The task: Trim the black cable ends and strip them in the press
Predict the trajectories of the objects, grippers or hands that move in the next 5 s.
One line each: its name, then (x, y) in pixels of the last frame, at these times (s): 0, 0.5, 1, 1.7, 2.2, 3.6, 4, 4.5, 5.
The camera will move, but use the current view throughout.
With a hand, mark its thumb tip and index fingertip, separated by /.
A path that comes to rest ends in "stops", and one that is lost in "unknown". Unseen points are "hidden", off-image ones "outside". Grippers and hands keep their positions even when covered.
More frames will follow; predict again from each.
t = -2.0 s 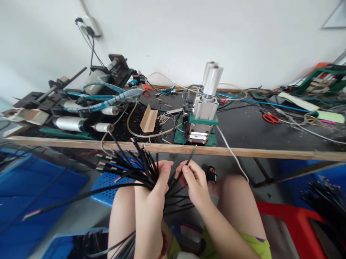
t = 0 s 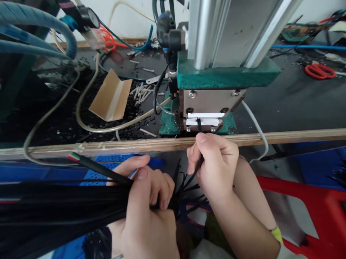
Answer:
bundle of black cables: (92, 203) (98, 207) (105, 202) (96, 204) (78, 209) (102, 202) (102, 203) (99, 206) (86, 203)
single black cable: (200, 132) (199, 130) (198, 129) (197, 133) (187, 152) (198, 129) (198, 129) (198, 130) (187, 152)
left hand: (148, 165)/(146, 168) (147, 167)/(145, 172) (150, 164)/(146, 169) (148, 165)/(148, 171) (147, 170)/(145, 174) (159, 170)/(155, 174) (157, 169)/(155, 174) (154, 173)/(151, 175) (146, 163)/(148, 163)
right hand: (194, 132)/(190, 164) (193, 132)/(191, 163) (195, 132)/(191, 163) (192, 138)/(187, 167) (180, 163)/(178, 182) (197, 131)/(194, 163) (196, 130)/(192, 163) (194, 135)/(190, 165) (180, 163)/(179, 180)

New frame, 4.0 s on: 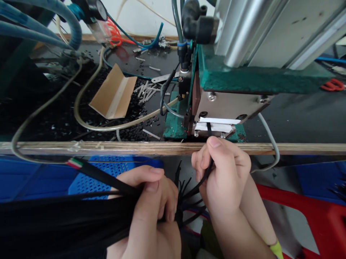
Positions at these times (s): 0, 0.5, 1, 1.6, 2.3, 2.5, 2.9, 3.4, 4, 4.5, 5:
bundle of black cables: (97, 218) (93, 220) (78, 218) (95, 220) (100, 214) (99, 215) (88, 214) (90, 210) (90, 222) (108, 215) (106, 216)
single black cable: (210, 135) (210, 136) (196, 159) (210, 136) (208, 134) (208, 135) (207, 139) (188, 164) (211, 141) (210, 134) (210, 134)
left hand: (162, 176)/(162, 185) (158, 180)/(156, 184) (151, 169)/(153, 170) (157, 171)/(164, 175) (164, 175)/(166, 180) (162, 171)/(165, 179) (158, 173)/(160, 176) (160, 164)/(166, 162) (165, 165)/(166, 158) (165, 168)/(166, 172) (164, 170)/(164, 174)
right hand: (207, 136)/(201, 172) (205, 140)/(199, 174) (189, 171)/(185, 190) (204, 142)/(199, 175) (206, 136)/(199, 172) (205, 137)/(198, 171) (200, 146)/(193, 173) (187, 179)/(189, 199) (209, 146)/(202, 182) (208, 135)/(198, 170) (208, 135)/(198, 170)

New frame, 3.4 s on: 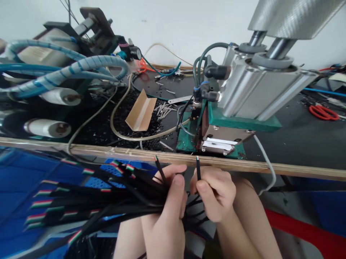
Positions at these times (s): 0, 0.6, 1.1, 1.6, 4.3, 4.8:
bundle of black cables: (132, 194) (136, 200) (147, 197) (145, 198) hidden (120, 225)
red-handled scissors: (323, 112) (323, 112) (323, 112) (323, 112) (319, 102) (319, 111)
single black cable: (198, 171) (217, 155) (216, 149) (216, 149) hidden hidden
left hand: (178, 169)/(182, 168) (182, 169)/(182, 165) (182, 172)/(182, 175) (181, 173)/(181, 176) unknown
right hand: (198, 181)/(197, 200) (215, 158)/(209, 187) (215, 150)/(206, 177) (214, 150)/(206, 177) (305, 106)/(313, 103) (315, 111)/(322, 108)

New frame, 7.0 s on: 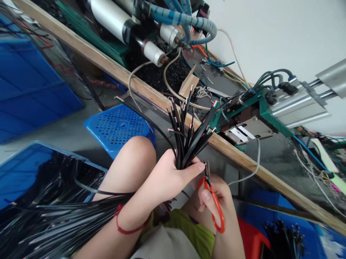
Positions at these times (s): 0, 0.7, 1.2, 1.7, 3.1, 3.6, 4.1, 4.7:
bundle of black cables: (183, 146) (183, 147) (183, 146) (183, 146) (181, 143) (178, 143) (173, 142) (173, 147)
red-handled scissors: (211, 198) (210, 197) (209, 197) (208, 197) hidden (299, 171) stops
left hand: (204, 164)/(201, 173) (202, 165)/(199, 174) (203, 165)/(200, 173) (203, 166)/(200, 175) (207, 158)/(204, 154) (207, 156)/(201, 149) (207, 160)/(193, 151) (207, 176)/(195, 167)

